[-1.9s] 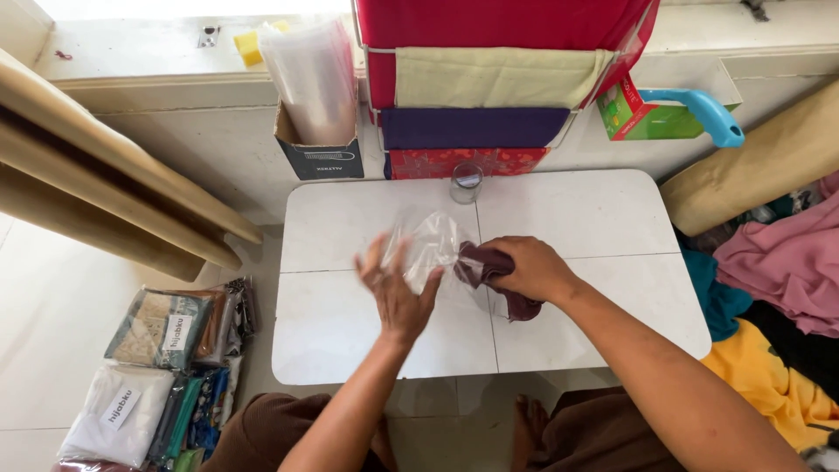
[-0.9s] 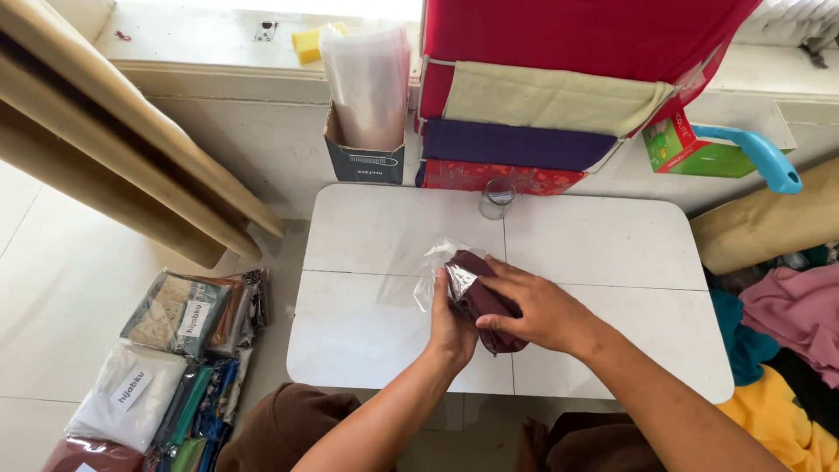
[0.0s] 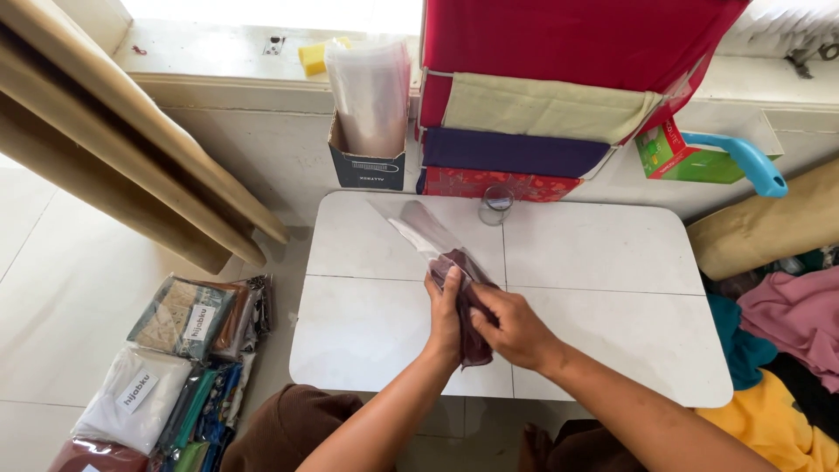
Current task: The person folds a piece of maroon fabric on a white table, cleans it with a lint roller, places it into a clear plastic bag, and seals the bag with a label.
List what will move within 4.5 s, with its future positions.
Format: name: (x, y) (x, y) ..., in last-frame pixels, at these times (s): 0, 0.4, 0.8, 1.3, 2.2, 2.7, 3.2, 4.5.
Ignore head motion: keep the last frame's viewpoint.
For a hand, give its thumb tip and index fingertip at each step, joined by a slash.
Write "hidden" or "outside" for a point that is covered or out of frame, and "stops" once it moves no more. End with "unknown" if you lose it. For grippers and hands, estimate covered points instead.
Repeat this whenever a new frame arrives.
folded maroon fabric: (468, 308) (465, 313) (475, 315) (472, 319) (474, 297) (462, 289) (465, 280) (492, 246)
clear plastic bag: (438, 256) (447, 260) (451, 257) (452, 262) (447, 266) (450, 269) (453, 270) (488, 264)
left hand: (464, 265)/(441, 259) (446, 266)/(478, 277) (427, 268)/(485, 268) (437, 270)/(491, 266) (438, 268)/(482, 279) (435, 268)/(479, 273) (403, 253)/(479, 260) (478, 268)/(466, 248)
right hand: (470, 312)/(457, 292) (454, 332)/(451, 280) (470, 325)/(457, 277) (472, 321)/(452, 278) (492, 317)/(474, 293) (480, 312)/(459, 287) (486, 342)/(468, 284) (533, 250)/(526, 231)

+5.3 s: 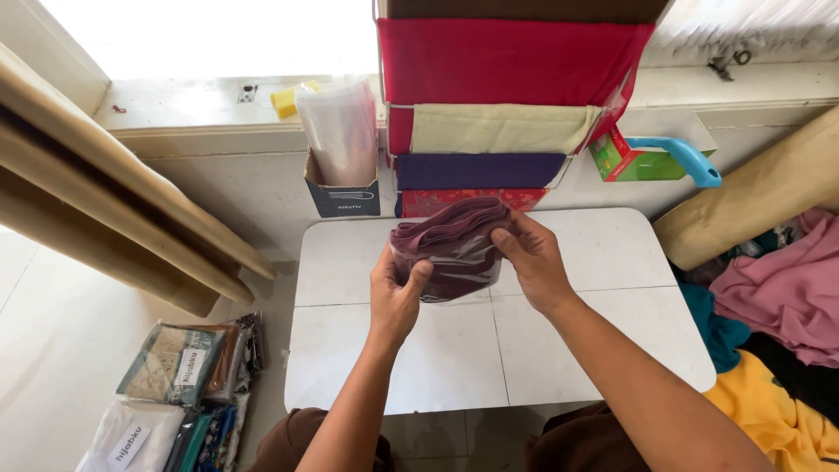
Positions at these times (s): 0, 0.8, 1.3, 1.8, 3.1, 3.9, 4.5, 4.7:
folded maroon fabric: (450, 248) (438, 250) (453, 242) (462, 256) (467, 275) (472, 247) (462, 248) (457, 264)
clear plastic bag: (451, 264) (439, 263) (453, 254) (463, 254) (468, 267) (476, 213) (461, 208) (447, 222)
left hand: (430, 261)/(426, 240) (427, 253)/(415, 238) (446, 249)/(429, 231) (442, 244)/(429, 233) (448, 244)/(444, 252) (466, 277)/(438, 253) (428, 250)/(431, 244) (424, 258)/(427, 239)
right hand: (494, 230)/(485, 213) (494, 237)/(498, 229) (507, 236)/(512, 222) (507, 235)/(512, 223) (497, 297)/(494, 213) (483, 281)/(484, 232) (468, 274)/(495, 234) (470, 303)/(479, 254)

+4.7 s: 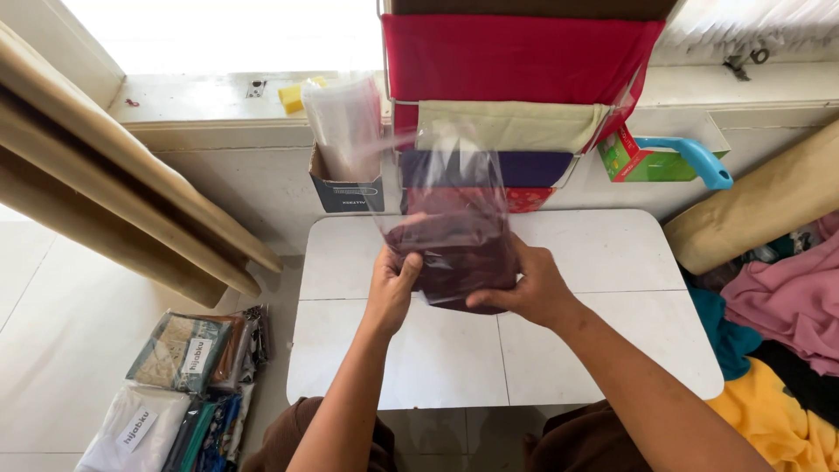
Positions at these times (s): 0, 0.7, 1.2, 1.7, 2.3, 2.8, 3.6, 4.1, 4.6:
folded maroon fabric: (456, 261) (398, 336) (397, 319) stops
clear plastic bag: (447, 219) (420, 313) (429, 309) (428, 319) (428, 319) (428, 319) (428, 319) (421, 318) (421, 315)
white hijabku label: hidden hidden hidden hidden (514, 219) (523, 298) (489, 310) (464, 309) (456, 309)
left hand: (423, 254)/(427, 236) (409, 317)/(405, 322) (450, 312)/(419, 271) (458, 346)/(445, 293) (432, 336)/(421, 304) (381, 325)/(364, 281) (385, 331)/(368, 295) (384, 342)/(369, 313) (409, 336)/(406, 303)
right hand: (467, 300)/(478, 251) (508, 328)/(480, 283) (500, 233)/(497, 223) (479, 215)/(475, 215) (520, 211)/(520, 208) (518, 294)/(520, 284) (490, 301)/(490, 296) (459, 314)/(458, 297) (458, 310)/(458, 289)

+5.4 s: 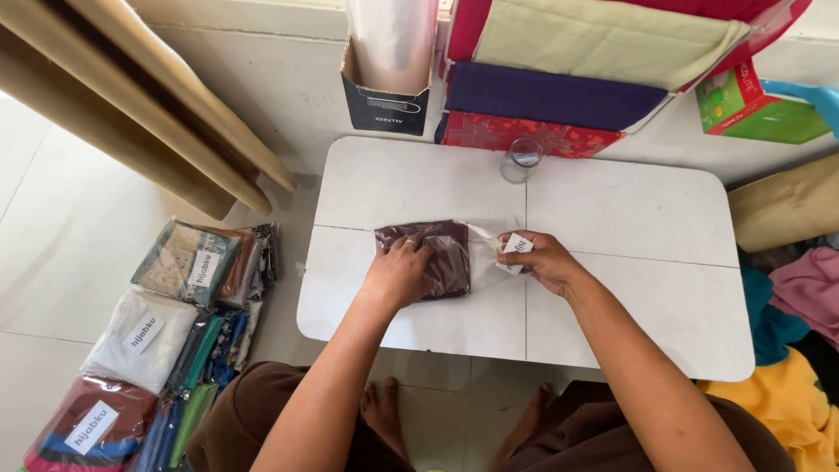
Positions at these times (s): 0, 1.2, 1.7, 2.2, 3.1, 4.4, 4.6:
white hijabku label: (515, 252) (543, 250) (516, 259) (504, 251) (478, 250) (466, 260) (455, 264)
left hand: (431, 284)/(429, 250) (506, 269)/(510, 245) (503, 263)/(506, 251) (450, 248)/(447, 225) (433, 282)/(426, 236) (434, 294)/(431, 237) (433, 295)/(432, 239)
right hand: (499, 262)/(499, 240) (535, 254)/(537, 238) (517, 252)/(509, 247) (496, 262)/(492, 242) (476, 260)/(480, 251) (467, 267)/(468, 251) (466, 268)/(464, 252)

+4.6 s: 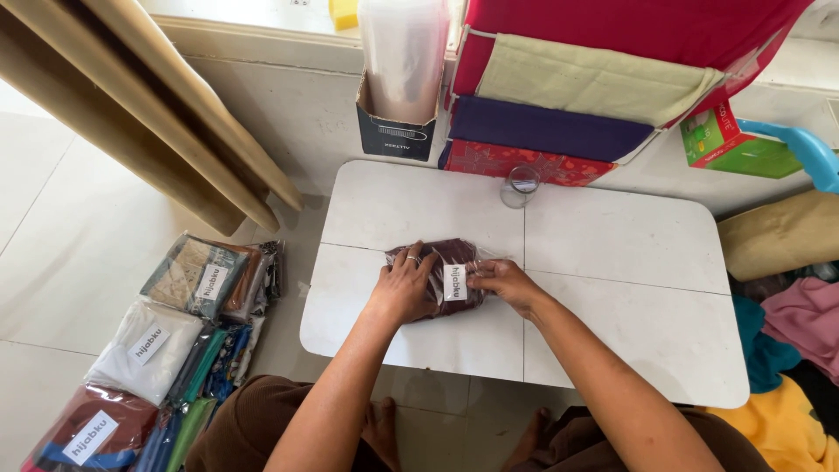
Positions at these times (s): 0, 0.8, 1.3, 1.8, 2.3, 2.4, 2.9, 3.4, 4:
folded maroon fabric: (437, 275) (435, 278) (433, 275) (438, 275) (447, 304) (448, 307) (450, 305) (458, 280) (473, 264)
clear plastic bag: (443, 275) (441, 278) (455, 270) (461, 263) (442, 280) (444, 281) (450, 278) (460, 253) (476, 234)
white hijabku label: (455, 282) (441, 282) (438, 278) (439, 274) (449, 294) (450, 296) (455, 301) (463, 286) (477, 275)
left hand: (434, 311)/(433, 256) (435, 312)/(436, 257) (437, 312)/(426, 247) (440, 310)/(415, 242) (433, 254)/(396, 266) (417, 247)/(393, 256) (424, 247)/(416, 244) (426, 232)/(427, 228) (432, 235)/(433, 228)
right hand: (466, 285)/(464, 270) (459, 291)/(456, 265) (505, 294)/(500, 267) (532, 257)/(532, 235) (489, 271)/(487, 275) (484, 269)/(482, 266) (485, 252)/(481, 250) (506, 243)/(506, 239) (524, 245)/(529, 228)

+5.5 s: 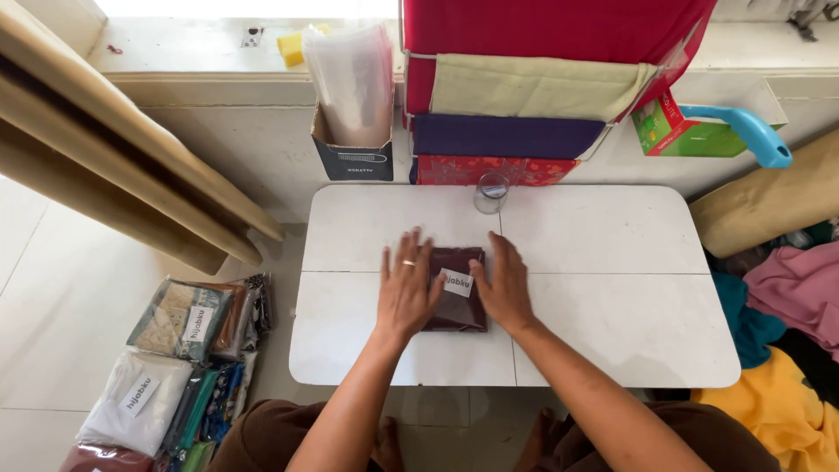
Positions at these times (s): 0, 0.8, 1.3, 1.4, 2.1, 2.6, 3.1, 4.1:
folded maroon fabric: (452, 290) (447, 284) (447, 284) (447, 284) (446, 298) outside (150, 428) (191, 319)
clear plastic bag: (452, 286) (447, 282) (447, 282) (447, 282) (444, 293) outside (148, 428) (190, 318)
white hijabku label: (456, 282) (450, 277) (450, 277) (450, 277) (449, 296) outside (140, 425) (173, 313)
left hand: (444, 272)/(427, 242) (455, 289)/(446, 250) (452, 287)/(441, 248) (445, 275)/(412, 246) (414, 314)/(393, 294) outside (137, 449)/(146, 425) (179, 330)/(140, 334)
right hand: (470, 260)/(486, 232) (438, 275)/(455, 243) (439, 274)/(457, 242) (459, 267)/(486, 239) (479, 258)/(497, 204) (312, 423)/(318, 359) (322, 372)/(324, 345) (383, 315)/(388, 295)

